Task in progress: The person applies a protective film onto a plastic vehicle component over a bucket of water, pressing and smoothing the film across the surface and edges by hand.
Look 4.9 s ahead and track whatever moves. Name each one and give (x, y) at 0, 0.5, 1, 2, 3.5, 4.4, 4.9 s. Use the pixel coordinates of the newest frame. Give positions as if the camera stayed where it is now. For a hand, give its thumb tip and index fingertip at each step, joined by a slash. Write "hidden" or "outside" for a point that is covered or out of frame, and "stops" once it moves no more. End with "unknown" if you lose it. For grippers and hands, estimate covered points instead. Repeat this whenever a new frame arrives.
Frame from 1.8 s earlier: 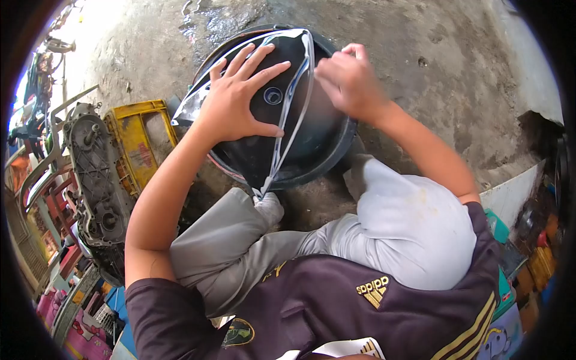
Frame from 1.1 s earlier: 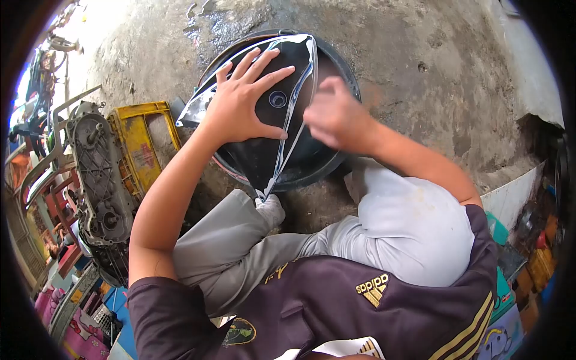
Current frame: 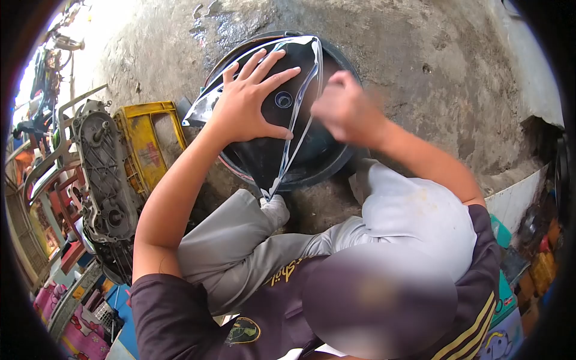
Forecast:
black triangular plastic vehicle panel: (275, 110) (274, 109) (274, 108) (271, 110) (266, 123) (261, 127) hidden
left hand: (284, 133)/(299, 70) (285, 135)/(299, 72) (285, 132)/(298, 70) (284, 135)/(297, 71) (269, 154)/(272, 92) (266, 171)/(267, 98) unknown
right hand: (322, 114)/(322, 114) (330, 88)/(331, 90) (328, 96)/(330, 97) (315, 121)/(320, 118) (334, 96)/(339, 87) (314, 100)/(321, 96) (315, 95)/(322, 100)

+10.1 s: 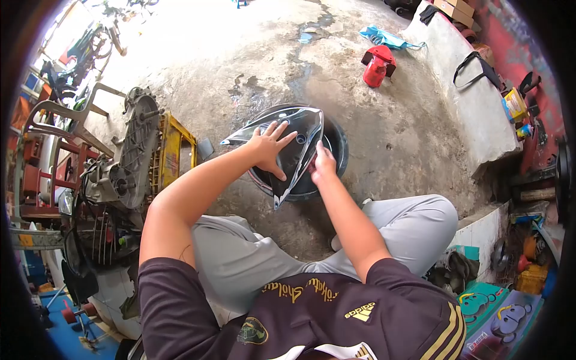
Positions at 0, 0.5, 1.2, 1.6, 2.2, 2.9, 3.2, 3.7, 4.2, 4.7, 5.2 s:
right hand: (319, 140)/(315, 145) (317, 144)/(313, 149) (317, 144)/(311, 151) (320, 142)/(313, 147) (317, 143)/(310, 150) (316, 143)/(309, 151) (318, 144)/(308, 151) (321, 137)/(313, 143) (320, 138)/(312, 146) (320, 134)/(313, 138) (321, 127)/(314, 131)

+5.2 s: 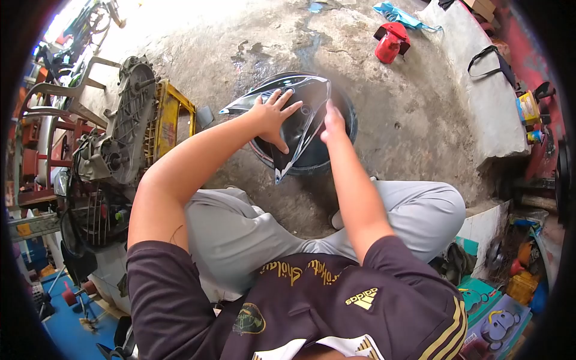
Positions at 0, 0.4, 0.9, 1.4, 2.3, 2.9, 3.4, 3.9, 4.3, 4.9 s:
right hand: (330, 99)/(321, 102) (328, 103)/(320, 107) (328, 97)/(317, 101) (329, 91)/(326, 98) (328, 95)/(327, 100) (324, 111)/(322, 117) (323, 111)/(320, 116) (323, 108)/(322, 113) (327, 106)/(323, 110) (321, 112)/(318, 117)

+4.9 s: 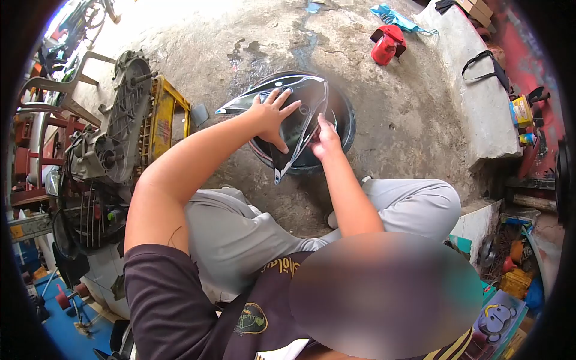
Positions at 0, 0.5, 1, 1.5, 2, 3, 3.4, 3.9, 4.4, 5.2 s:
black triangular plastic vehicle panel: (292, 117) (291, 117) (292, 116) (284, 146) (283, 142) (286, 140) (284, 137) (283, 137) (281, 133) (280, 131)
left hand: (281, 153)/(298, 101) (280, 152)/(297, 101) (280, 150)/(299, 101) (284, 164)/(284, 126) (299, 151)/(282, 128) (286, 156)/(286, 122) (283, 155)/(285, 119) (283, 155)/(285, 119) (282, 150)/(281, 111) (280, 148)/(280, 111)
right hand: (320, 111)/(316, 116) (323, 112)/(314, 115) (336, 110)/(332, 112) (320, 109)/(321, 100) (309, 131)/(308, 126) (317, 105)/(329, 98) (321, 106)/(336, 98) (313, 108)/(323, 115) (294, 135)/(304, 139) (305, 127)/(301, 132)

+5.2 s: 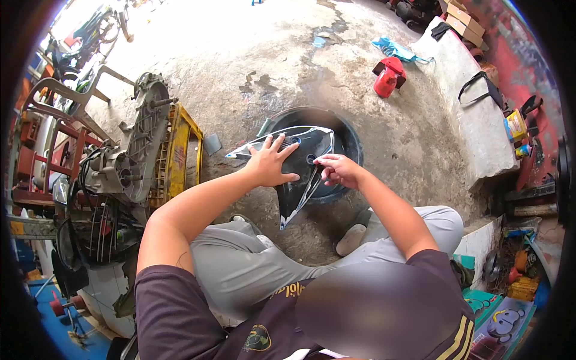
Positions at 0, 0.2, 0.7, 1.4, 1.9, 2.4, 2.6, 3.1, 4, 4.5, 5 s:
black triangular plastic vehicle panel: (296, 164) (296, 164) (297, 163) (300, 159) (313, 154) stops
left hand: (296, 180)/(296, 145) (295, 180)/(295, 145) (295, 179)/(296, 144) (296, 187)/(301, 135) (309, 177)/(314, 131) stops
right hand: (319, 160)/(315, 164) (316, 166)/(311, 164) (318, 164)/(322, 159) (341, 168)/(342, 160) (351, 162)/(351, 155) (350, 163)/(351, 159) (348, 163)/(349, 159) (345, 166)/(346, 163) stops

